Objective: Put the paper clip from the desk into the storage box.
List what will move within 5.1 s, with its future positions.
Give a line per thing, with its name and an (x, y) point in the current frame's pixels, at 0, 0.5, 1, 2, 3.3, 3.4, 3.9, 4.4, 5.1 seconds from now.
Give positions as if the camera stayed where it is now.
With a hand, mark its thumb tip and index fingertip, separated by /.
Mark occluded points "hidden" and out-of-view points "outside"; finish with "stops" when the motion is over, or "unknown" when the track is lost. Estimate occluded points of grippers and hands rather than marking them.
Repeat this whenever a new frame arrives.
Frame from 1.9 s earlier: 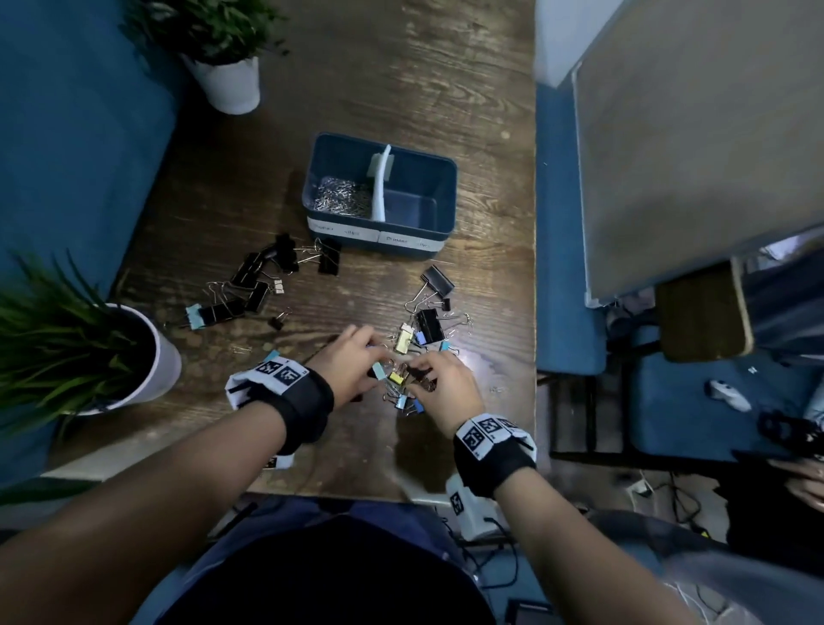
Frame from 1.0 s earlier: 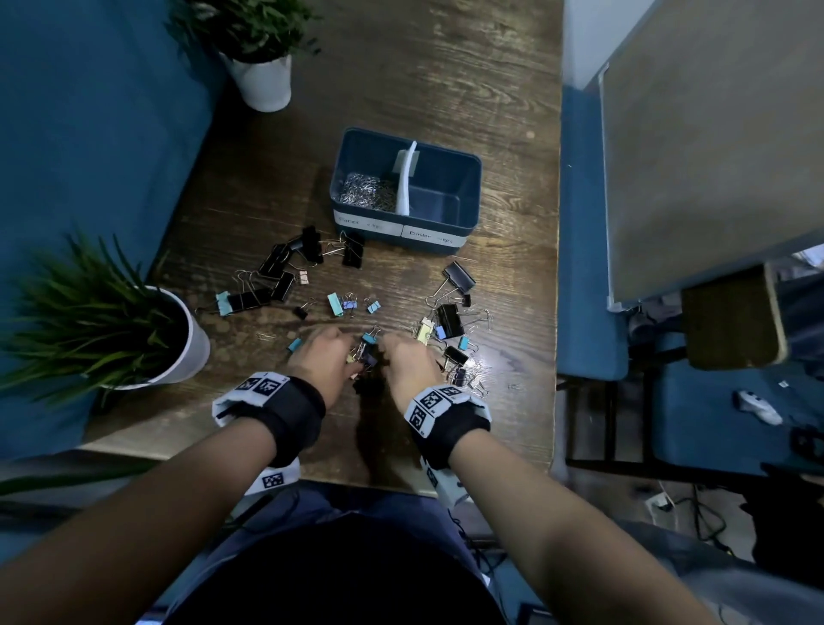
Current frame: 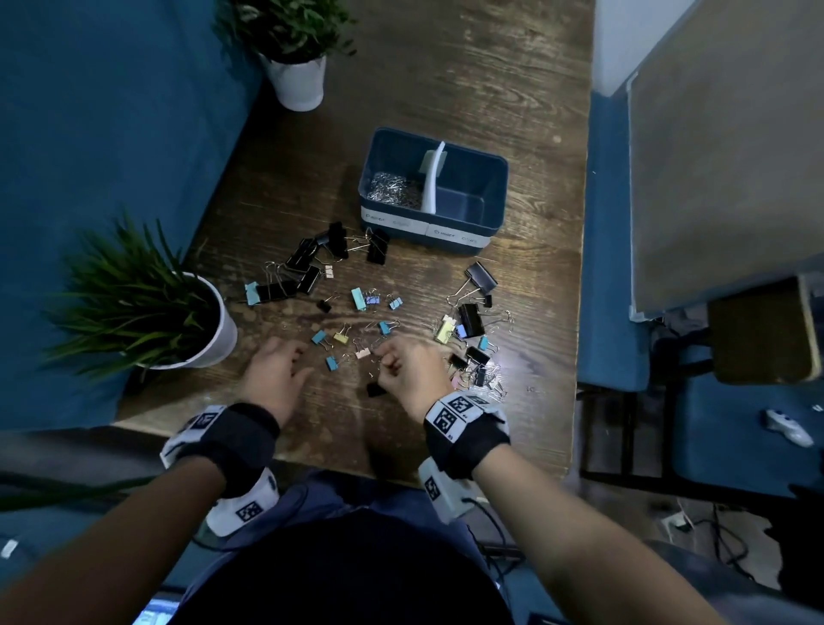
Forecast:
left hand: (309, 370)/(303, 352) (292, 338)/(272, 310) (291, 340)/(291, 330) (272, 343)/(286, 324) (383, 181)/(385, 184) (396, 239)/(400, 239) (434, 376)/(461, 359) (407, 377)/(414, 358) (419, 384)/(419, 377)
right hand: (387, 368)/(375, 354) (408, 367)/(398, 354) (415, 350)/(404, 341) (384, 331)/(376, 322) (442, 197)/(444, 188) (460, 250)/(462, 239) (481, 394)/(493, 373) (498, 401)/(498, 388) (455, 407)/(451, 388)

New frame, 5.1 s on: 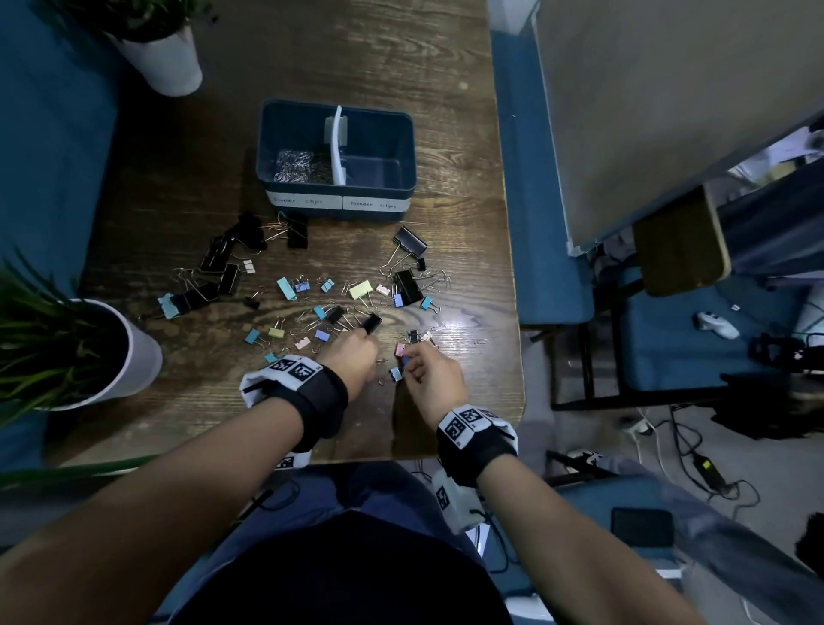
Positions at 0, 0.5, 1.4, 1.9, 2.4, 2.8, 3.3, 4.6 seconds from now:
left hand: (367, 361)/(367, 354) (355, 336)/(359, 342) (391, 315)/(395, 317) (378, 301)/(380, 304) (354, 284)/(356, 284) (303, 201)/(299, 199) (297, 185)/(299, 169) (384, 304)/(393, 285)
right hand: (407, 375)/(399, 358) (441, 329)/(436, 307) (489, 353)/(485, 328) (485, 343)/(476, 315) (474, 346)/(462, 325) (383, 216)/(376, 197) (362, 196)/(363, 180) (448, 326)/(448, 320)

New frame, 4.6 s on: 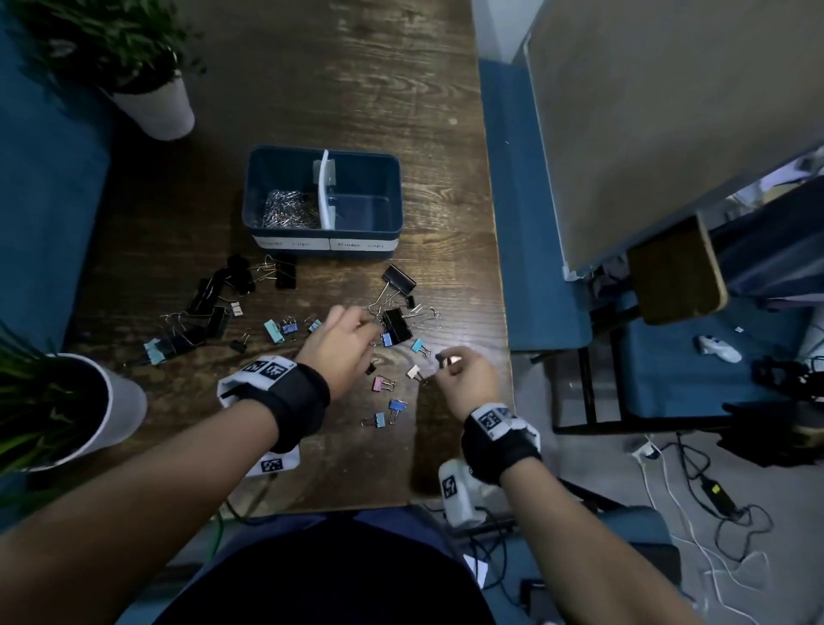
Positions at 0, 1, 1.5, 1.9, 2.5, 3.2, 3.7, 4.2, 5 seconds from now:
large black binder clip: (397, 326) (397, 326) (397, 326) (397, 326) (397, 326) (397, 326) (367, 326) (337, 327) (292, 299)
left hand: (371, 347)/(381, 327) (389, 336)/(402, 321) (389, 338)/(389, 334) (387, 331)/(385, 332) (388, 333)/(387, 336) (320, 223)/(318, 219) (263, 208)/(263, 205) (335, 322)/(334, 294) (291, 309)/(286, 287)
right hand: (437, 367)/(437, 359) (443, 319)/(433, 316) (431, 330)/(424, 319) (430, 326)/(425, 319) (429, 328)/(425, 322) (381, 246)/(377, 242) (346, 220)/(346, 208) (409, 325)/(405, 314) (380, 306)/(373, 295)

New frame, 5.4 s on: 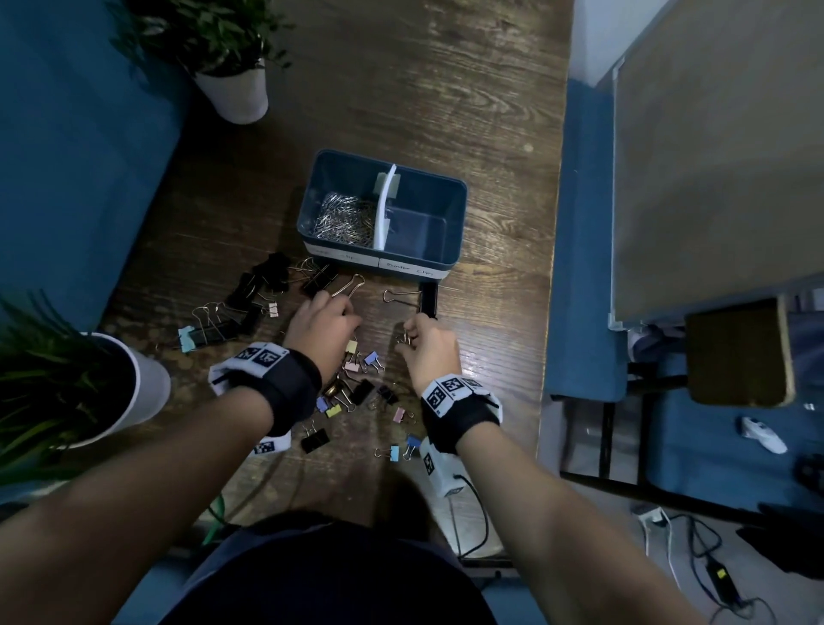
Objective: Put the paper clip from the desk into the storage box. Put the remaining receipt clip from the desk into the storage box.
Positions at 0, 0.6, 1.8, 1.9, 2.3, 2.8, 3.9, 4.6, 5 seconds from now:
left hand: (341, 342)/(355, 331) (340, 337)/(347, 328) (348, 381)/(360, 366) (337, 381)/(350, 371) (302, 375)/(312, 365) (257, 376)/(265, 358) (310, 313)/(319, 299) (301, 349)/(315, 327) (226, 337)/(214, 304)
right hand: (399, 345)/(404, 329) (405, 350)/(404, 341) (378, 374)/(367, 358) (387, 374)/(378, 363) (361, 376)/(360, 360) (382, 366)/(371, 347) (415, 302)/(412, 296) (418, 334)/(412, 324) (360, 264)/(351, 254)

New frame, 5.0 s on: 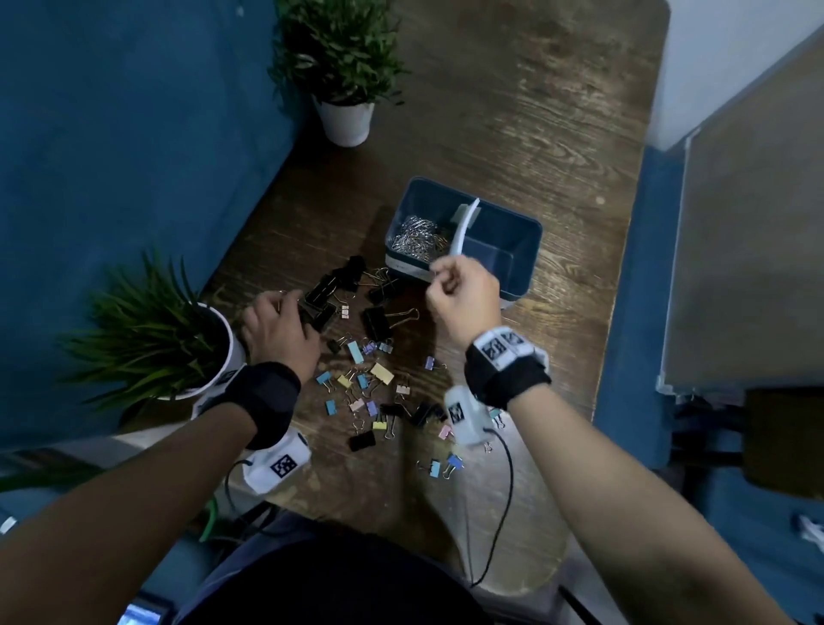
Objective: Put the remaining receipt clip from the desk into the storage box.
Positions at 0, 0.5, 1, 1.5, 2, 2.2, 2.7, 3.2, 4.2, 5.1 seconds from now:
large black binder clip: (488, 325) (488, 325) (488, 325) (488, 325) (488, 325) (488, 325) (488, 325) (488, 325) (494, 250) hidden
bunch of black binder clips: hidden hidden (360, 317) (379, 359) (424, 317) (478, 242) (491, 261) stops
left hand: (304, 328)/(299, 297) (315, 325)/(286, 281) (337, 342)/(346, 303) (360, 377)/(365, 357) (402, 305)/(397, 285) (472, 245)/(462, 226) (471, 220)/(469, 209) (363, 299)/(370, 261) (414, 279)/(414, 273) (391, 408)/(405, 358)
right hand: (438, 282)/(431, 272) (395, 271)/(384, 245) (386, 365)/(369, 313) (408, 388)/(398, 365) (446, 336)/(448, 322) (499, 263)/(509, 245) (514, 228)/(516, 216) (426, 353)/(421, 307) (479, 251)/(489, 223) (426, 438)/(430, 379)

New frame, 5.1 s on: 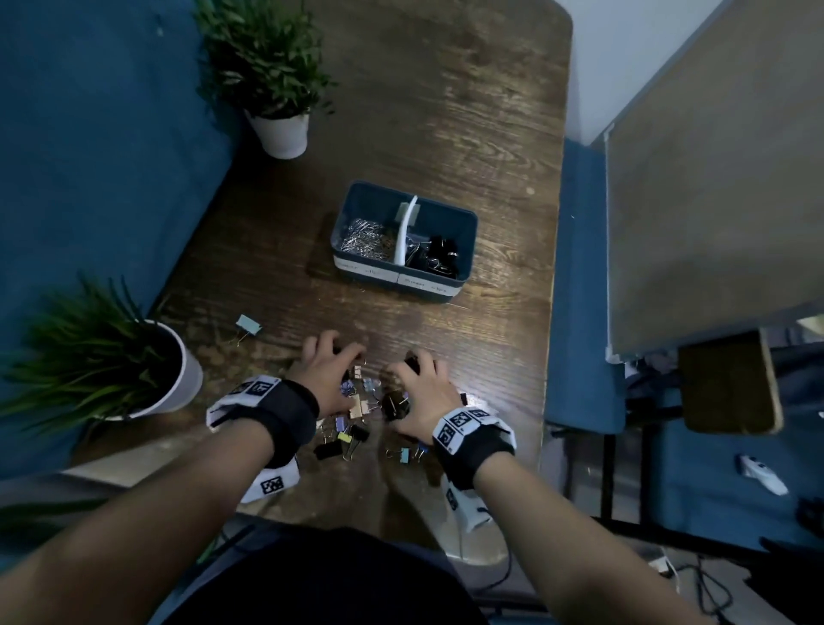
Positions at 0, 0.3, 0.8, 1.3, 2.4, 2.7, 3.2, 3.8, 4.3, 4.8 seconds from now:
handful of mixed binder clips: (371, 393) (366, 388) (351, 350) (432, 241) hidden hidden hidden hidden hidden hidden
handful of small binder clips: hidden hidden hidden hidden (369, 409) (371, 410) (383, 394) (442, 242) (425, 260) (425, 260)
bunch of colored binder clips: hidden hidden hidden hidden hidden hidden (355, 425) (355, 425) (355, 425) (345, 410)
left hand: (355, 403)/(363, 353) (351, 395)/(344, 370) (342, 344)/(333, 334) (429, 226)/(414, 220) (361, 454)/(379, 377) (367, 424)/(376, 396) (360, 413)/(359, 408) (442, 221)/(439, 218) (359, 310)/(359, 291) (340, 439)/(340, 386)
right hand: (393, 427)/(391, 371) (396, 406)/(392, 381) (423, 343)/(421, 318) (432, 250)/(443, 239) (385, 445)/(386, 403) (389, 432)/(377, 404) (401, 406)/(398, 394) (439, 253)/(442, 247) (409, 359)/(414, 315) (364, 445)/(349, 388)

